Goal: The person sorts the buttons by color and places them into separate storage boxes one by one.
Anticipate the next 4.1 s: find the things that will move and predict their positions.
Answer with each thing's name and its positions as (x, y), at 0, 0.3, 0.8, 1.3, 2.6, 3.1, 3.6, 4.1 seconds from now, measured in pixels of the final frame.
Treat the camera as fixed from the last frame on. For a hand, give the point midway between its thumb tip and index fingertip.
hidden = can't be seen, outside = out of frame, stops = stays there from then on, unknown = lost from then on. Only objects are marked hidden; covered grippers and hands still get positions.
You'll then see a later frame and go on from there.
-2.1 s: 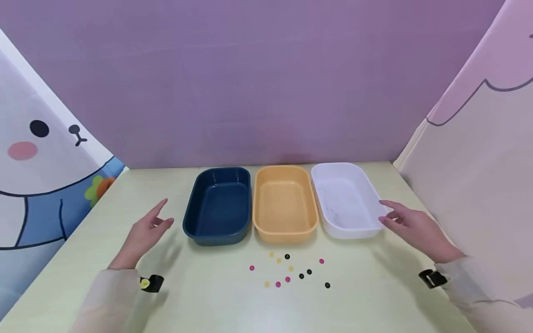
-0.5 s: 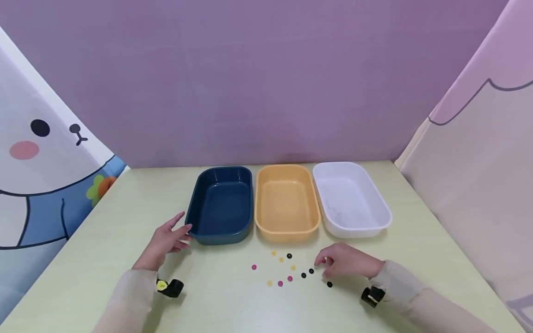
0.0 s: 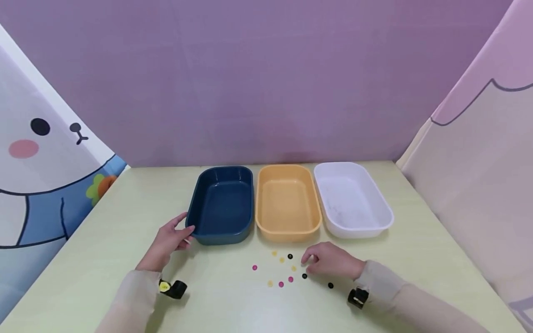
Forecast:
small yellow button: (294, 268) (294, 268) (294, 267) (295, 268) (285, 254) (264, 225) (245, 201) (229, 196)
right hand: (304, 270) (294, 269) (291, 273) (292, 272) (287, 251) (267, 221) (245, 201) (229, 196)

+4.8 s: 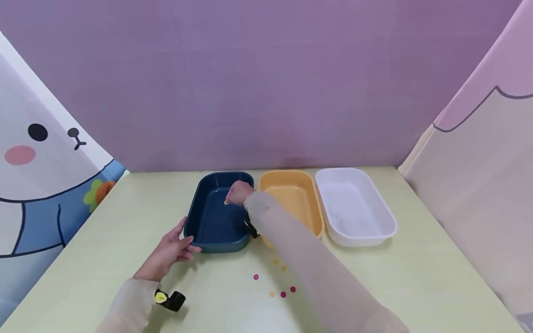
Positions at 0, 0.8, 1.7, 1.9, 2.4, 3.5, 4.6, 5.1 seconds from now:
small yellow button: (226, 203) (223, 204) (230, 218) stops
right hand: (225, 203) (224, 205) (232, 216) (239, 226) (267, 254) (269, 289) (272, 299) (271, 298)

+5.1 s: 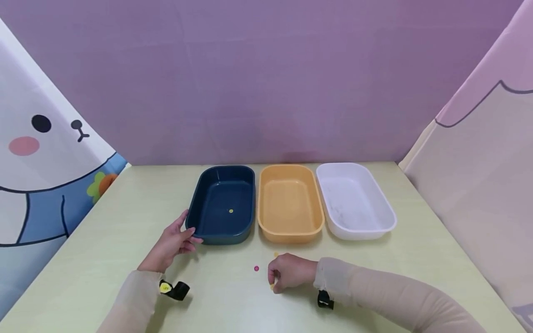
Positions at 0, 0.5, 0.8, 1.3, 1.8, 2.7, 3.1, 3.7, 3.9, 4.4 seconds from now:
small yellow button: (272, 286) (273, 287) (272, 280) (266, 255) (260, 226) (231, 198) (222, 198) (221, 196) (221, 196) (222, 209)
right hand: (272, 290) (275, 290) (276, 282) (267, 257) (259, 226) (233, 202) (225, 199) stops

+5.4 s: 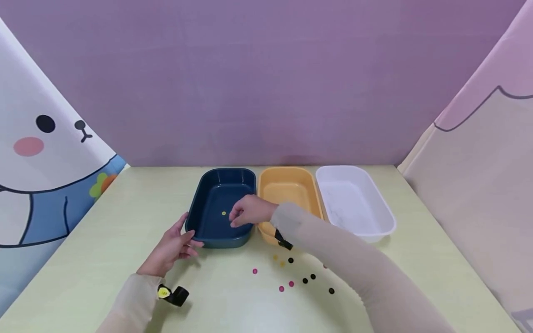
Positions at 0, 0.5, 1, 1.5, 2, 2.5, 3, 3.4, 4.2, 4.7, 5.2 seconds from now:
small yellow button: (282, 264) (282, 264) (282, 264) (282, 264) (281, 262) (281, 264) (282, 268) (277, 263) (268, 251) (258, 233) (244, 218)
right hand: (229, 225) (255, 240) (268, 257) (276, 262) (278, 267) (280, 268) (282, 269) (275, 265) (265, 252) (257, 235) (244, 219)

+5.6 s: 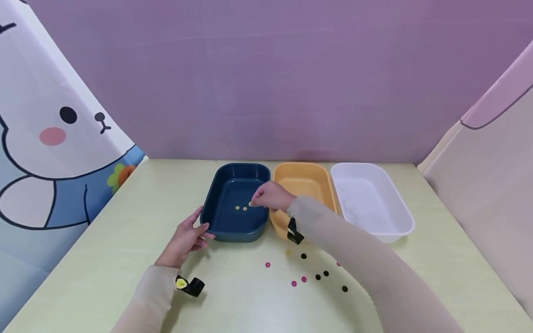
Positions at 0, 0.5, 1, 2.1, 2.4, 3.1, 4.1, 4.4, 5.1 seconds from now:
small yellow button: (250, 203) (234, 195) (227, 189) (230, 216) stops
right hand: (249, 206) (233, 197) (226, 191) (228, 198) (246, 201) (284, 237) (286, 254) (287, 258) (289, 263)

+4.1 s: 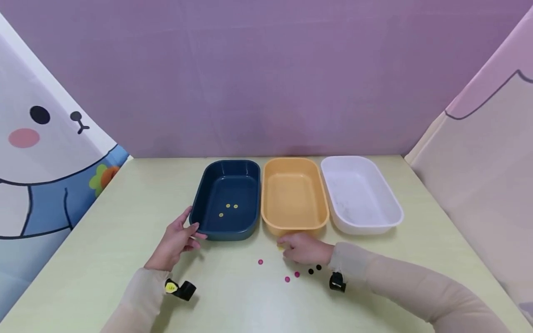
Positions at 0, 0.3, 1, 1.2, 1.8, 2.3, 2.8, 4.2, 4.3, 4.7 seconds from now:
small yellow button: (281, 248) (281, 249) (283, 256) (283, 256) (283, 260) (285, 262) (286, 262) (265, 236) (263, 234) (256, 219)
right hand: (279, 251) (280, 255) (282, 260) (282, 262) (283, 264) (284, 264) (286, 264) (263, 239) (261, 237) (256, 222)

